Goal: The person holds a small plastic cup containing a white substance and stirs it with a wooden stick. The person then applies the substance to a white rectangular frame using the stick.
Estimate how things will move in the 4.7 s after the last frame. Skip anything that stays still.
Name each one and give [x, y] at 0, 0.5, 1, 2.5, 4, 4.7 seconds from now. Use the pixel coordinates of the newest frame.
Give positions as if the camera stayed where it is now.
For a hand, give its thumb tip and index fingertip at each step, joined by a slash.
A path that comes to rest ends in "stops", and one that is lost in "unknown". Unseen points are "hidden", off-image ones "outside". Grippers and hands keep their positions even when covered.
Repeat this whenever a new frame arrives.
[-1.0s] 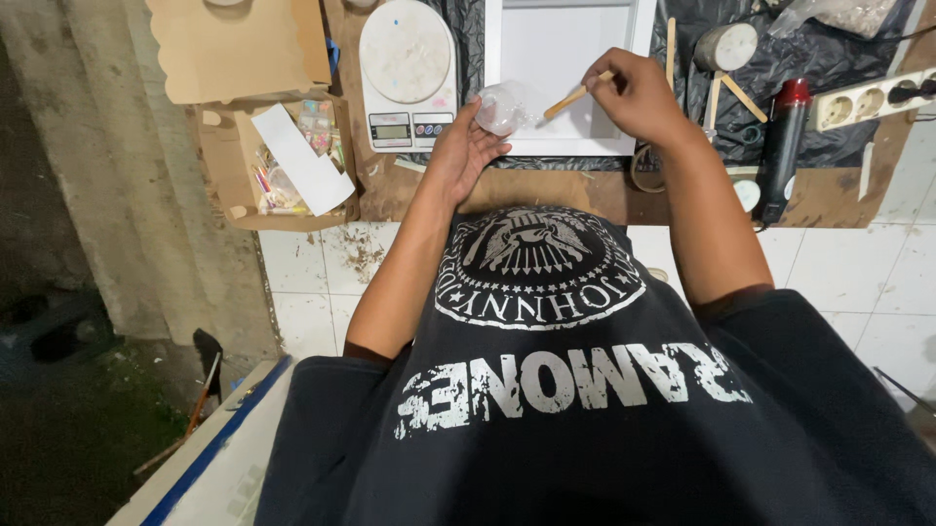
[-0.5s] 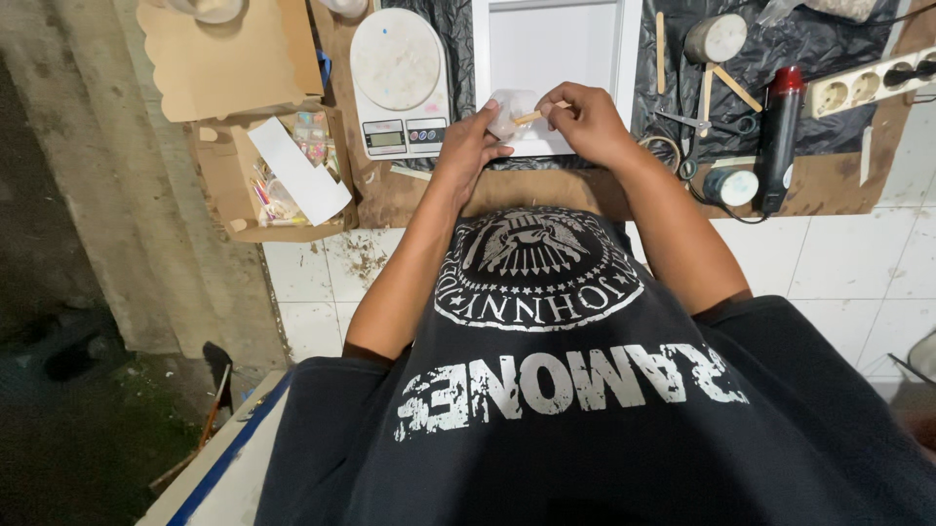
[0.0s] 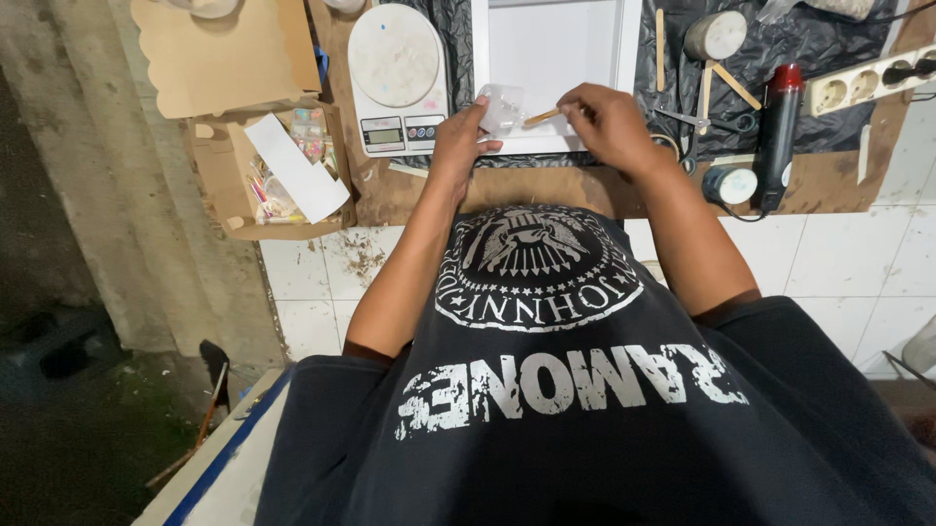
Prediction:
small clear plastic cup: [500, 110] [497, 109] [495, 108] [478, 109] [468, 107] [467, 105]
wooden stirring stick: [547, 115] [545, 119] [552, 110] [531, 97] [519, 113] [537, 110]
left hand: [485, 99]/[495, 103] [477, 100]/[486, 103] [470, 101]/[487, 104] [450, 105]/[471, 105] [441, 106]/[464, 108] [441, 103]/[465, 106]
right hand: [563, 107]/[558, 107] [560, 106]/[555, 108] [567, 95]/[563, 99] [547, 82]/[542, 84] [529, 100]/[525, 103] [554, 96]/[544, 97]

